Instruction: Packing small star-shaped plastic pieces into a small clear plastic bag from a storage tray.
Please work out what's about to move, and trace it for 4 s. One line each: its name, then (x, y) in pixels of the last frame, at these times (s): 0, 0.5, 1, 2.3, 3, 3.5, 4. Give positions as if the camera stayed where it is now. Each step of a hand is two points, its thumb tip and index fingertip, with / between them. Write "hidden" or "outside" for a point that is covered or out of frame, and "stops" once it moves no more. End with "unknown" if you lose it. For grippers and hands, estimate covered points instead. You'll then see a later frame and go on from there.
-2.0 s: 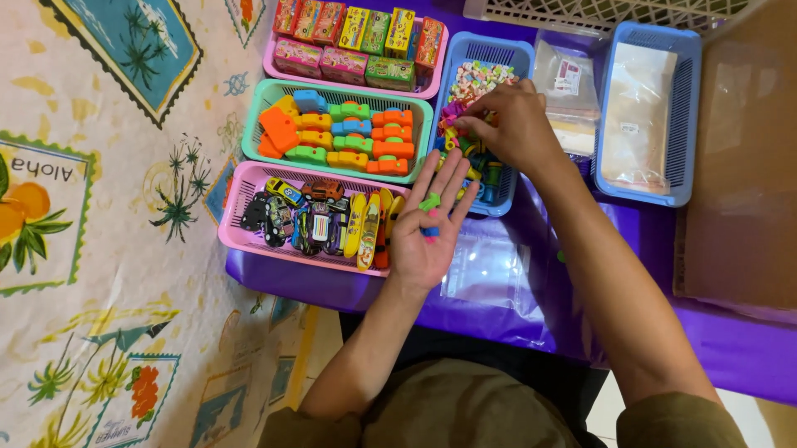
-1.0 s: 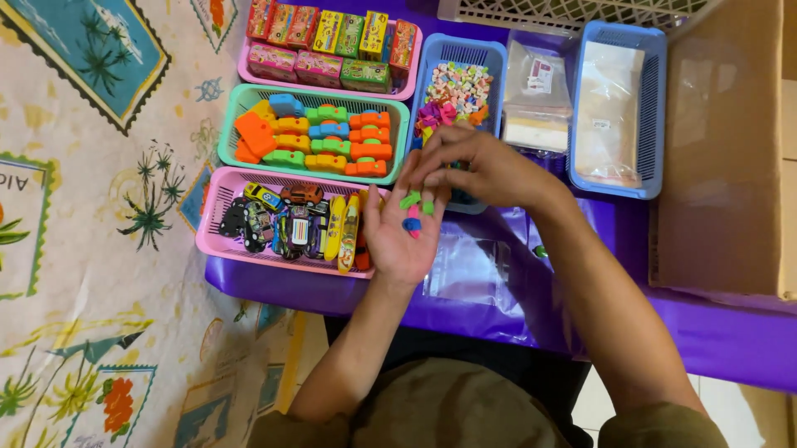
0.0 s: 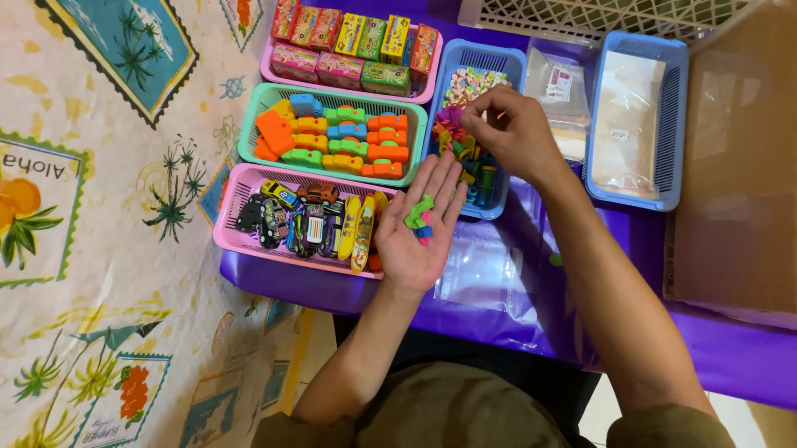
bunch of small colorful plastic pieces: (421, 219) (423, 221) (419, 225) (426, 231) (427, 231) (427, 230) (443, 234)
left hand: (402, 194)/(431, 158) (403, 190)/(435, 158) (393, 194)/(430, 161) (406, 198)/(439, 167) (408, 200)/(444, 171) (409, 199)/(443, 170) (433, 202)/(458, 170)
right hand: (462, 121)/(465, 117) (452, 144)/(446, 140) (443, 139)/(449, 132) (471, 134)/(471, 124) (459, 124)/(463, 127) (480, 106)/(485, 115) (477, 214)/(467, 206)

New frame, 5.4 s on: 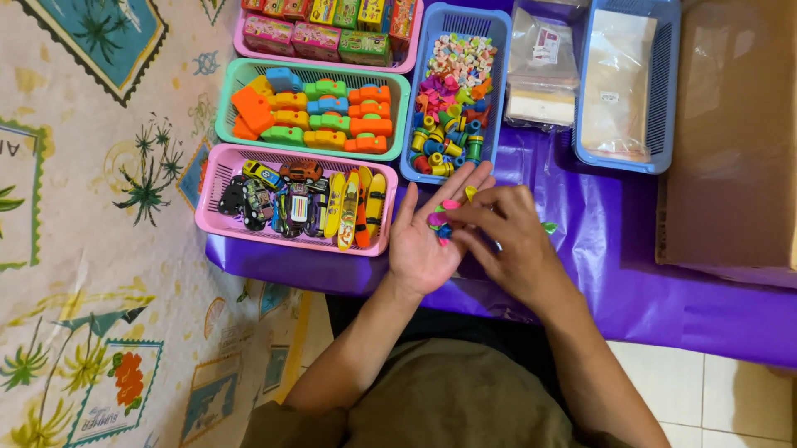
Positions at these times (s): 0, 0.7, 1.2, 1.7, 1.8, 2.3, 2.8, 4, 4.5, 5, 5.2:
left hand: (412, 184)/(472, 164) (417, 185)/(476, 164) (416, 186)/(473, 165) (421, 181)/(474, 162) (423, 183)/(475, 163) (424, 183)/(474, 163) (427, 186)/(474, 164) (415, 187)/(479, 170) (417, 188)/(477, 174) (424, 188)/(486, 171) (427, 188)/(487, 170)
right hand: (457, 229)/(447, 214) (440, 235)/(443, 227) (446, 231)/(441, 226) (446, 232)/(446, 215) (442, 234)/(443, 216) (481, 210)/(475, 200) (489, 193)/(484, 190) (473, 211)/(471, 195) (444, 237)/(455, 196) (456, 231)/(452, 216) (461, 228)/(461, 217)

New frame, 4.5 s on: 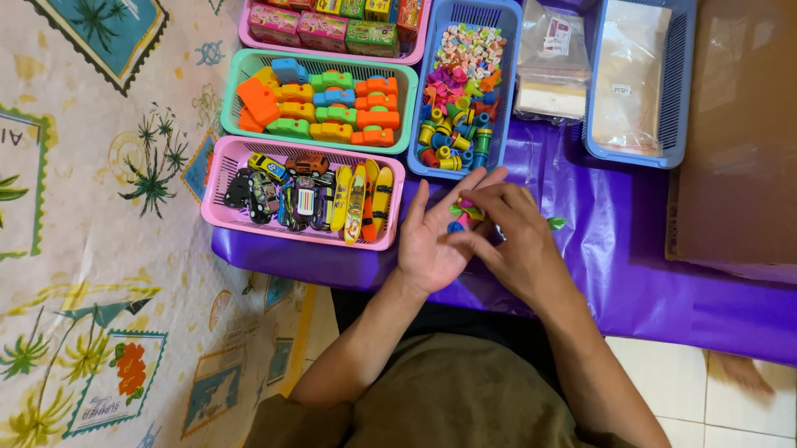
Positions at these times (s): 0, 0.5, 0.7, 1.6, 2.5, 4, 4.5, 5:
bunch of small colorful plastic pieces: (464, 214) (462, 218) (463, 217) (540, 221) (512, 243) (504, 249) (491, 259) (495, 244)
small clear plastic bag: (489, 253) (489, 253) (489, 253) (489, 253) (495, 246) (502, 239) (501, 248) (504, 240)
left hand: (423, 182)/(484, 169) (429, 183)/(493, 166) (433, 182)/(495, 165) (491, 254)/(491, 222) (486, 254)/(488, 247) (487, 237)/(494, 221) (482, 233)/(507, 215) (467, 223)/(483, 206)
right hand: (450, 232)/(461, 191) (461, 226)/(458, 211) (467, 223)/(467, 212) (542, 222)/(543, 218) (511, 244)/(512, 240) (519, 245)/(510, 232) (528, 266)/(508, 250) (530, 245)/(540, 239)

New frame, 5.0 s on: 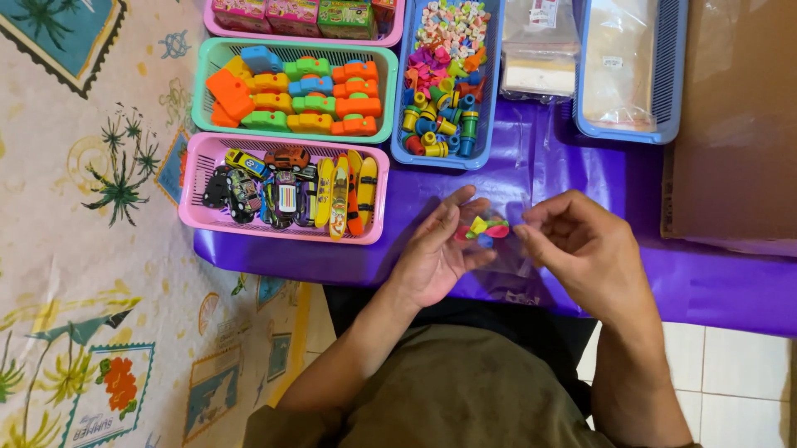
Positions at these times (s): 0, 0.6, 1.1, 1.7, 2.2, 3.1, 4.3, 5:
bunch of small colorful plastic pieces: (484, 230) (473, 233) (475, 230) (476, 233) (468, 237) (452, 226) (476, 244) (466, 224)
small green plastic piece: hidden hidden hidden hidden hidden (521, 213) (478, 226) (459, 206)
left hand: (456, 210)/(471, 191) (438, 202)/(473, 194) (440, 205)/(473, 197) (435, 203)/(472, 195) (448, 208)/(466, 192) (437, 201)/(450, 182) (464, 212)/(495, 203) (448, 200)/(467, 185)
right hand: (520, 230)/(530, 224) (504, 217)/(505, 214) (506, 215)/(506, 217) (508, 216)/(510, 216) (521, 219)/(517, 211) (525, 217)/(541, 208) (501, 230)/(497, 231) (554, 221)/(561, 198)

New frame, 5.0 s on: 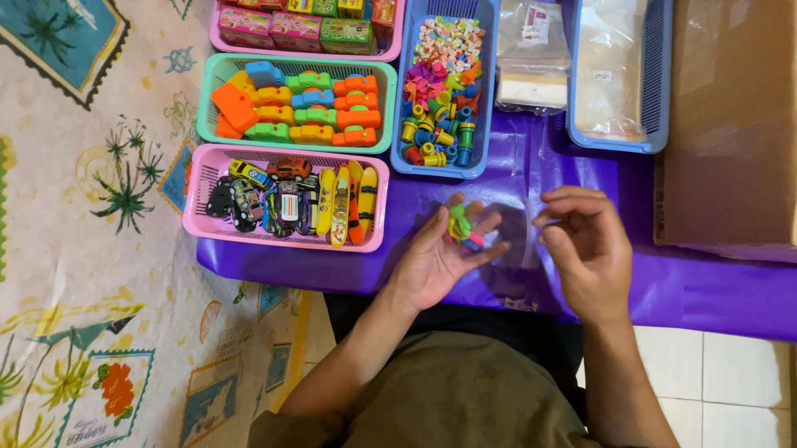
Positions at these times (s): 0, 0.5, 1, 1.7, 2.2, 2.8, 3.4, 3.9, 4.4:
bunch of small colorful plastic pieces: (464, 231) (466, 222) (499, 252) (486, 233) (483, 242) (507, 232) (503, 237) (496, 259) (497, 273)
small clear plastic bag: (488, 228) (485, 215) (496, 239) (488, 230) (479, 222) (492, 214) (494, 219) (489, 241) (488, 252)
small green plastic piece: (457, 214) (458, 215) (486, 252) (475, 247) (467, 243) (487, 235) (483, 239) (478, 261) (476, 274)
left hand: (446, 208)/(465, 193) (446, 216)/(448, 194) (474, 232)/(474, 223) (479, 241)/(472, 221) (466, 227)/(457, 211) (476, 244)/(467, 212) (470, 224)/(468, 207) (469, 227)/(467, 222) (468, 241)/(469, 227)
right hand: (550, 227)/(556, 205) (512, 234)/(516, 233) (532, 229)/(538, 234) (516, 230)/(520, 228) (498, 245)/(509, 227) (533, 226)/(536, 223) (530, 231)/(526, 229) (518, 257)/(517, 257) (512, 244)/(512, 243)

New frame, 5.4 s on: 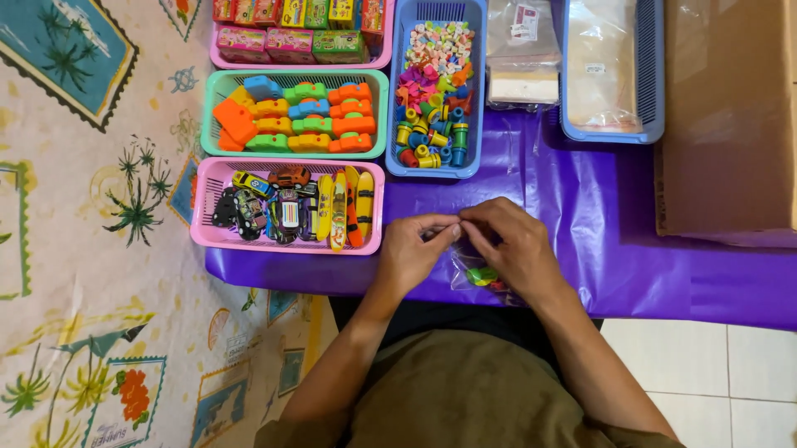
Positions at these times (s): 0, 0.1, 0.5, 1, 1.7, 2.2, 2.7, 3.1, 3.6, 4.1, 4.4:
bunch of small colorful plastic pieces: (487, 279) (487, 279) (484, 279) (480, 281) (482, 253) stops
small clear plastic bag: (479, 261) (480, 261) (479, 265) (476, 268) (481, 249) (485, 243) (483, 233) stops
thin clear adhesive backing strip: hidden hidden hidden hidden (496, 210) (520, 202) (511, 185) (534, 160) (528, 121) hidden hidden
left hand: (456, 230)/(463, 218) (457, 230)/(464, 218) (458, 233)/(464, 221) (457, 233)/(465, 220) (454, 226)/(451, 194) (452, 224)/(446, 193) (447, 220)/(440, 194) (445, 218)/(438, 193) (445, 219)/(438, 193) (448, 218)/(443, 193) (449, 223)/(445, 200)
right hand: (462, 222)/(459, 215) (463, 221)/(459, 217) (460, 224)/(459, 222) (465, 220)/(467, 219) (534, 196)/(534, 191) (579, 180)/(581, 177) (567, 151)/(569, 149) (554, 155)/(553, 151) (549, 128)/(526, 118) (520, 200)/(520, 177) (502, 222)/(507, 194)

